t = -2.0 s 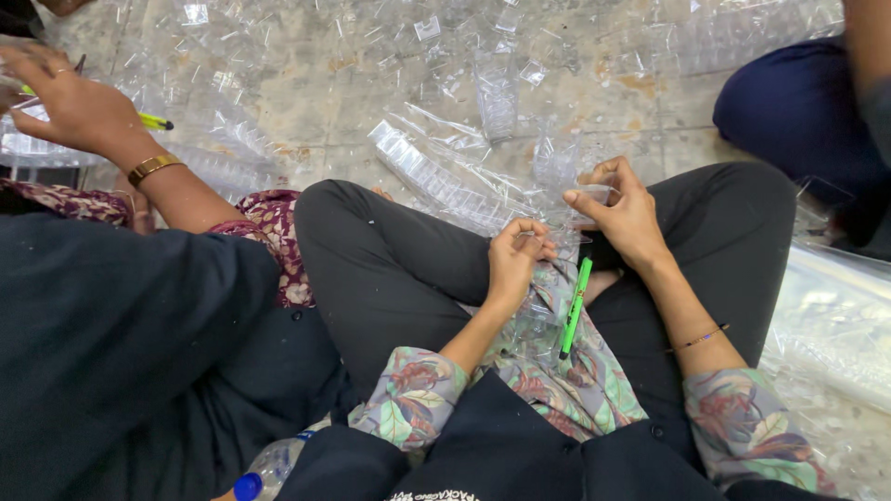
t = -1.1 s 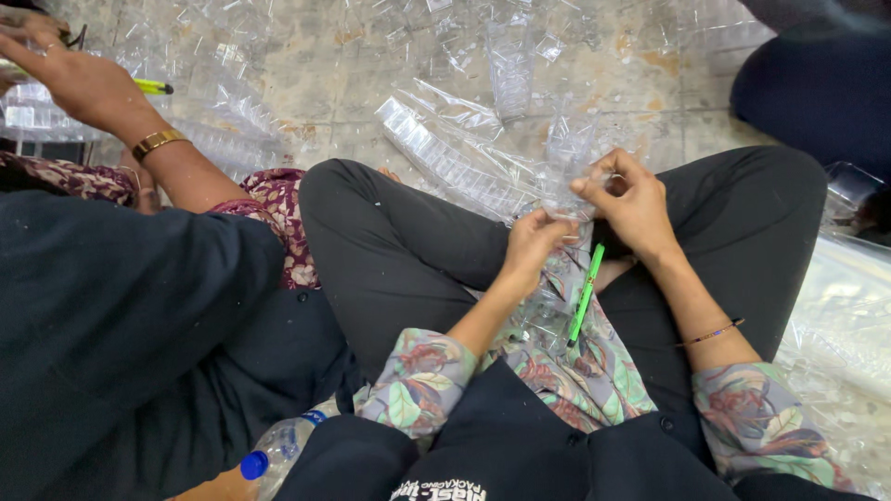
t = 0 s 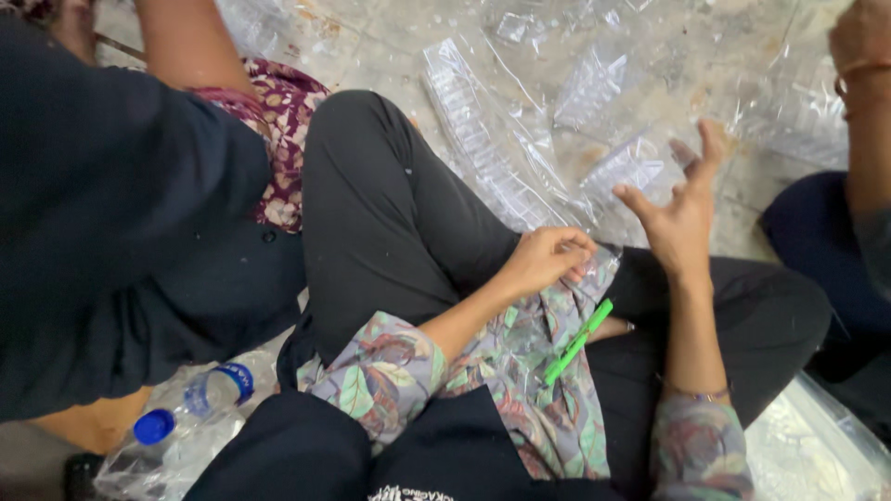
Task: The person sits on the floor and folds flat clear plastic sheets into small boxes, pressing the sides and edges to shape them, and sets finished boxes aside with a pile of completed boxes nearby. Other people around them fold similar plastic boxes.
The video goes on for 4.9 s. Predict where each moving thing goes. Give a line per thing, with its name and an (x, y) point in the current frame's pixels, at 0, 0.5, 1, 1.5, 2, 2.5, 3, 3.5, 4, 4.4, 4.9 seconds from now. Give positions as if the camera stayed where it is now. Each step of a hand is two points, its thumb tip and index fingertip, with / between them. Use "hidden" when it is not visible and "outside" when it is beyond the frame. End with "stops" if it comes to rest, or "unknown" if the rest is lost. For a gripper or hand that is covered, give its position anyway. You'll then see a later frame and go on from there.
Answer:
clear plastic bag with stacked boxes: (800, 104) (730, 138) (656, 44) (665, 68) (705, 101) (878, 288) (713, 293) (687, 277) (629, 247) (642, 247) (640, 252)
left hand: (581, 254)/(590, 251) (592, 248)/(598, 245) (609, 262)/(612, 256) (603, 275)/(603, 230) (581, 242)/(582, 239) (648, 170)/(640, 160) (819, 113)/(806, 107) (825, 144)/(794, 150) (818, 389)/(807, 388) (823, 405)/(794, 399) (833, 443)/(808, 432)
right hand: (623, 192)/(705, 134) (679, 163)/(719, 120) (642, 76)/(688, 2) (584, 117)/(604, 90) (622, 173)/(656, 159) (740, 355)/(772, 328) (719, 403)/(767, 351) (706, 377)/(764, 326) (768, 367)/(756, 358) (720, 420)/(732, 366) (727, 349)/(712, 320)

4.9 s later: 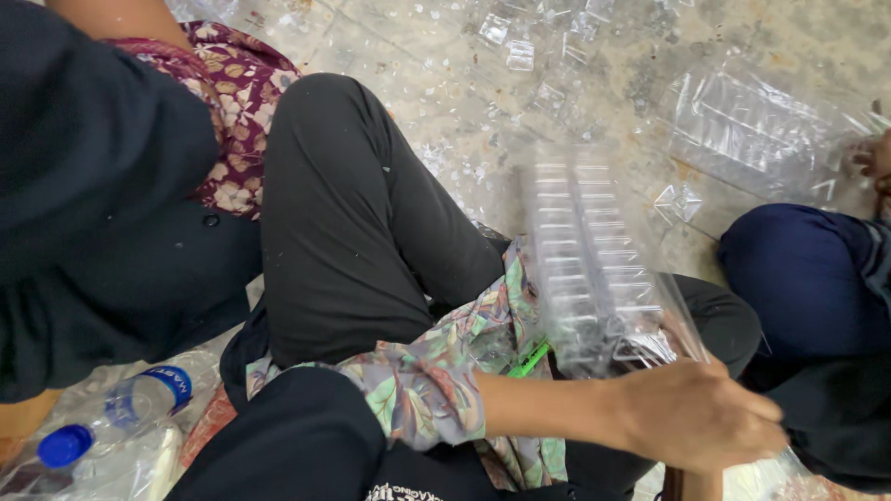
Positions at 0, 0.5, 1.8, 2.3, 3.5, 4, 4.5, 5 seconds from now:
clear plastic bag with stacked boxes: (599, 264) (532, 243) (533, 227) (552, 216) stops
small clear plastic box: hidden hidden hidden hidden (521, 13) (553, 38) (617, 58) outside
left hand: (763, 456)/(742, 445) (661, 341)/(658, 338) (603, 364)/(592, 362) (582, 85)/(578, 100) (544, 40)/outside (546, 66)/(563, 4) (601, 89)/(610, 25) outside
right hand: (671, 362)/(660, 334) (601, 350)/(605, 337) (812, 376)/(816, 366) (667, 203)/(696, 182) (580, 93)/(592, 68) (668, 100)/(672, 93) (678, 73)/(656, 58) (555, 50)/(581, 28)

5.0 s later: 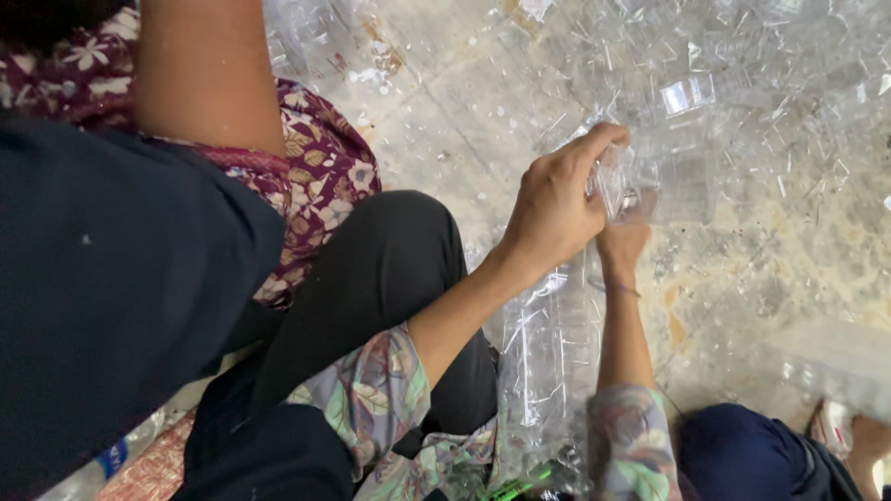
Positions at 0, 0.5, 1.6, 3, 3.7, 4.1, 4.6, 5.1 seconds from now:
small clear plastic box: (647, 185) (694, 243) (623, 324) stops
small clear plastic box: hidden hidden hidden (660, 187) (707, 214) (684, 233) (699, 231) (689, 232)
left hand: (591, 188)/(621, 131) (596, 232)/(633, 187) (632, 184)/(644, 172) (647, 232)/(633, 170) (663, 220)/(678, 165) (630, 186)/(642, 182) (642, 235)/(646, 195) (635, 225)/(618, 195)
right hand: (599, 195)/(628, 185) (770, 273)/(796, 217) (678, 246)/(711, 220) (631, 166)/(637, 167) (674, 247)/(750, 168) (652, 267)/(728, 184) (668, 253)/(751, 184) (649, 253)/(731, 185)

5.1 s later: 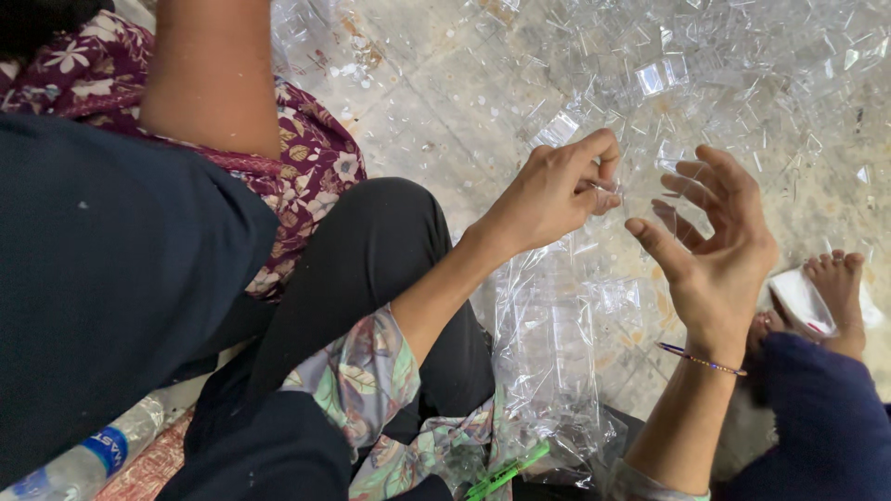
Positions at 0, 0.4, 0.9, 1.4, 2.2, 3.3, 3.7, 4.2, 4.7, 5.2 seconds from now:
small clear plastic box: (665, 202) (663, 209) (655, 210) (667, 220) (666, 230) (668, 207) (652, 211) (660, 209) (642, 229) (667, 257)
left hand: (615, 199)/(597, 171) (615, 204)/(613, 177) (608, 204)/(596, 192) (607, 170)/(599, 175) (610, 198)/(599, 212) (625, 197)/(640, 187) (605, 192)/(619, 190) (628, 195)/(636, 189) (619, 193)/(624, 191) (661, 272)/(665, 224)
right hand: (629, 224)/(701, 154) (629, 234)/(696, 166) (626, 239)/(690, 174) (635, 245)/(700, 186) (634, 257)/(686, 196) (684, 224)/(697, 209) (666, 221)/(680, 209) (698, 228)/(664, 210) (693, 232)/(625, 218) (705, 272)/(653, 236)

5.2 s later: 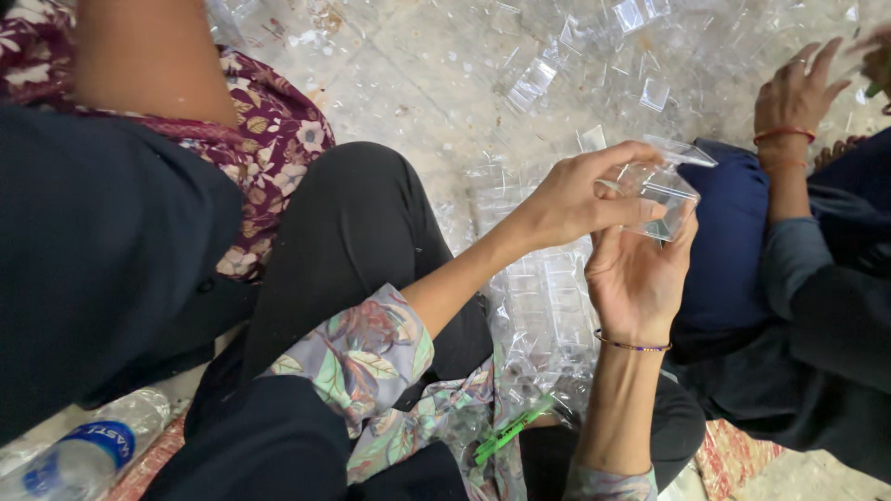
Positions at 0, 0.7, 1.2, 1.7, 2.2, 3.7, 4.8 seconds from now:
small clear plastic box: (654, 192) (700, 286) outside hidden hidden hidden hidden
left hand: (649, 208)/(652, 160) (573, 240)/(601, 188) (565, 187)/(562, 161) (570, 114)/(577, 108) (540, 64)/(555, 61) (558, 114)/(564, 114) (603, 109)/(613, 106)
right hand: (695, 203)/(640, 174) (709, 300)/(730, 290) outside (634, 225)/(647, 197) (609, 140)/(621, 125) (681, 160)/(706, 87) (413, 99)/(414, 17)

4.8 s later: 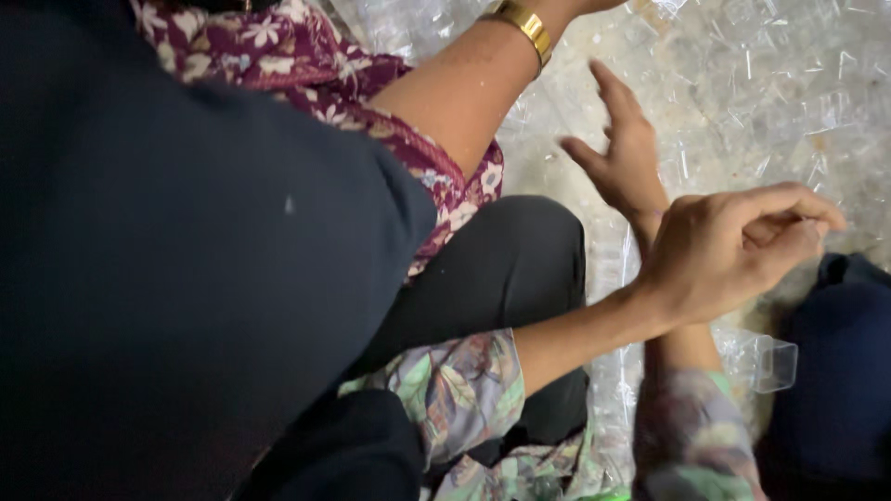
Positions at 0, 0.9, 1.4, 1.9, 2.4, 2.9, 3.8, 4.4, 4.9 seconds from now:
small clear plastic box: hidden (738, 223) (771, 279) (665, 248) (665, 260) (705, 270) (662, 274) (657, 293) (629, 302)
left hand: (817, 231)/(824, 228) (753, 148)/(731, 167) (736, 149)/(713, 167) (692, 130)/(687, 146) (704, 157)/(701, 180) (722, 191)/(712, 208) (703, 197)/(685, 205) (709, 212)/(699, 222) (704, 196)/(700, 211)
right hand: (565, 148)/(598, 71) (759, 250)/(766, 235) (781, 272)/(807, 270) (710, 264)/(693, 248) (705, 293)/(693, 283) (748, 289)/(741, 284) (697, 300)/(694, 300) (678, 319)/(682, 329) (592, 333)/(603, 334)

